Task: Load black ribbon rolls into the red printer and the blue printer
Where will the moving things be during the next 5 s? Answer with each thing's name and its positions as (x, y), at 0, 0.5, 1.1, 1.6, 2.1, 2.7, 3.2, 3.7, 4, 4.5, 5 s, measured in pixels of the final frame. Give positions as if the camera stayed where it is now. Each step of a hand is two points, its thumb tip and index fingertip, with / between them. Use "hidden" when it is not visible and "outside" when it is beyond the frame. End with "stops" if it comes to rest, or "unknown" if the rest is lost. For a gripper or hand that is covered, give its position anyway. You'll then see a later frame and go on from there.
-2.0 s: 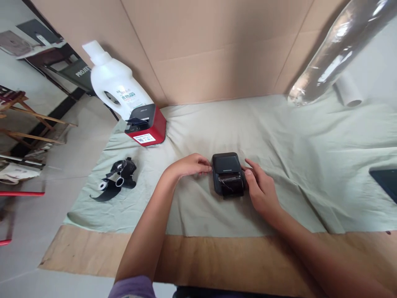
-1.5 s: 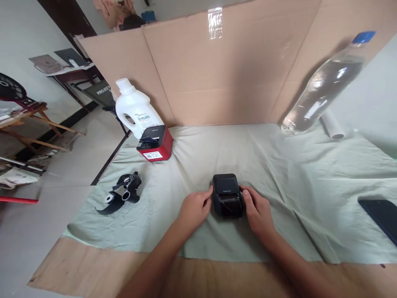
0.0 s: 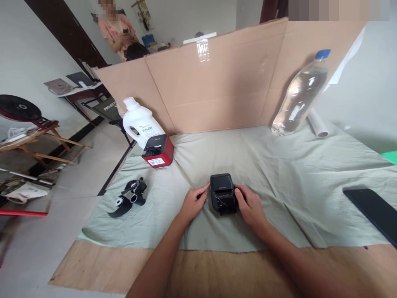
black ribbon roll with white core: hidden (222, 185) (223, 185) (222, 186) (220, 188) (221, 185) (203, 177) (146, 193) (151, 203) (149, 206) (149, 206)
left hand: (205, 193)/(211, 184) (206, 188)/(210, 177) (218, 185)/(221, 180) (218, 188)/(218, 179) (215, 185)/(216, 179) (219, 188)/(220, 184) (199, 178)/(197, 171) (144, 200)/(141, 197) (153, 203)/(147, 202) (136, 201)/(134, 205) (145, 205)/(142, 203)
right hand: (236, 189)/(230, 187) (236, 189)/(230, 188) (236, 189)/(230, 190) (236, 188)/(234, 196) stops

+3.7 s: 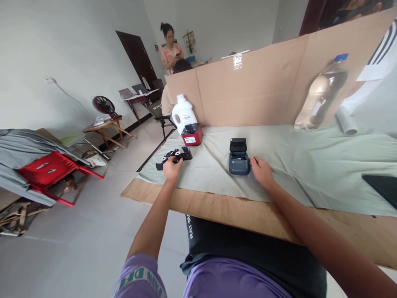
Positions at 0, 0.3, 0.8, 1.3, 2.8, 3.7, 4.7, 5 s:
black ribbon roll with white core: (184, 153) (185, 161) stops
black ribbon roll with white core: hidden hidden hidden (175, 161) (175, 162) (219, 147) (239, 157) (239, 158)
left hand: (181, 159)/(179, 158) (186, 164)/(182, 164) (175, 160)/(172, 165) (180, 165)/(177, 165) (179, 162)/(175, 157) (217, 147)/(216, 145) (237, 154)/(237, 149) (234, 153)/(238, 152)
right hand: (251, 158)/(251, 166) (250, 158)/(251, 166) (250, 158)/(251, 166) (250, 158)/(251, 166) (248, 160)/(246, 159) stops

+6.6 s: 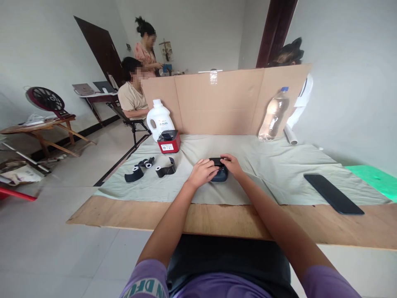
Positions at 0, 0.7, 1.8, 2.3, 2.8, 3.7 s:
left hand: (218, 170)/(220, 169) (211, 164)/(211, 157) (212, 164)/(212, 157) (212, 165)/(212, 158) (211, 166)/(211, 158) (223, 180)/(219, 159)
right hand: (221, 160)/(219, 157) (222, 164)/(220, 157) (223, 164)/(219, 156) (222, 164)/(219, 156) (222, 165)/(221, 157) (224, 177)/(227, 160)

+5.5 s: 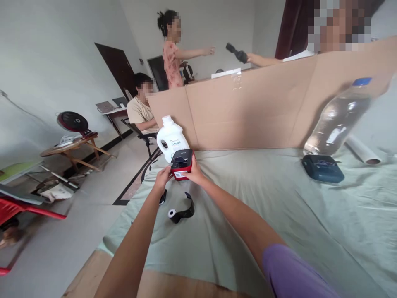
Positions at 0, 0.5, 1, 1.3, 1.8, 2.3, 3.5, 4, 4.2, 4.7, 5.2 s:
red printer with black lid: (182, 164) (211, 161) (256, 193) (255, 196) (255, 195) (254, 195) (250, 188) (250, 188) (250, 188) (253, 194) (256, 195)
black ribbon roll with white core: (175, 216) (175, 216) (175, 216) (175, 216) (175, 216) (175, 216) (175, 216) (175, 216) (173, 212) (226, 181) (249, 188)
black ribbon roll with white core: hidden hidden hidden hidden hidden (254, 191) (181, 171) (187, 180) stops
left hand: (171, 165)/(172, 165) (203, 166)/(201, 160) (247, 207)/(239, 190) (244, 211)/(237, 193) (243, 211)/(238, 199) (239, 212)/(237, 198) (241, 214)/(239, 211) (240, 214)/(241, 199) (241, 214)/(243, 194) (241, 212)/(238, 203) (239, 212)/(247, 207)
right hand: (180, 174)/(187, 153) (212, 174)/(223, 148) (262, 215)/(274, 183) (261, 217)/(271, 187) (262, 218)/(268, 187) (278, 192)/(268, 183) (182, 176)/(181, 168) (172, 202)/(170, 196) (175, 214)/(171, 214) (230, 184)/(230, 180) (253, 185)/(249, 181)

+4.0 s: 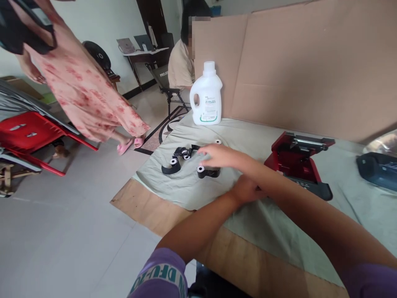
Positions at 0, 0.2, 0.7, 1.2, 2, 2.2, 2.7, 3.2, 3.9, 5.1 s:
red printer with black lid: (298, 170) (298, 170) (298, 177) (302, 179) (299, 178) (296, 179) (295, 176) (294, 178) (292, 179) (288, 179)
black ribbon roll with white core: (202, 171) (202, 171) (283, 155) (291, 170) (293, 174) (297, 174) hidden hidden hidden hidden
left hand: (272, 191)/(278, 178) (274, 191)/(283, 174) (277, 190)/(272, 181) (274, 190)/(285, 187) (278, 190)/(293, 188) (280, 189)/(294, 189) (297, 200)/(312, 202) (312, 208)/(318, 205) (291, 185)/(298, 175) (220, 148)/(223, 144)
right hand: (203, 162)/(201, 156) (205, 173)/(201, 172) (290, 160)/(285, 155) (298, 168)/(291, 164) (300, 168)/(296, 169) (322, 150)/(317, 149) (319, 175)/(320, 160) (317, 177)/(312, 161) (315, 177)/(311, 162) unknown

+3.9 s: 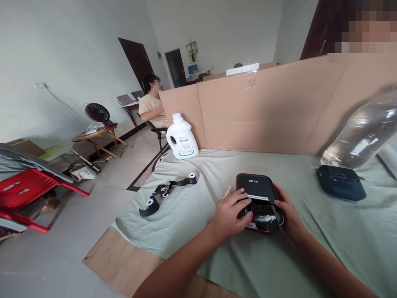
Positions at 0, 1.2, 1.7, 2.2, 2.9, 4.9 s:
red printer with black lid: (259, 203) (258, 202) (258, 202) (259, 202) (217, 174) (189, 164)
black ribbon roll with white core: (192, 178) (189, 179) (187, 198) hidden hidden (187, 199)
left hand: (249, 211)/(253, 200) (194, 180)/(198, 175) (190, 200)/(189, 195) (203, 199)/(201, 183) (209, 192)/(206, 171) (247, 250)/(246, 223)

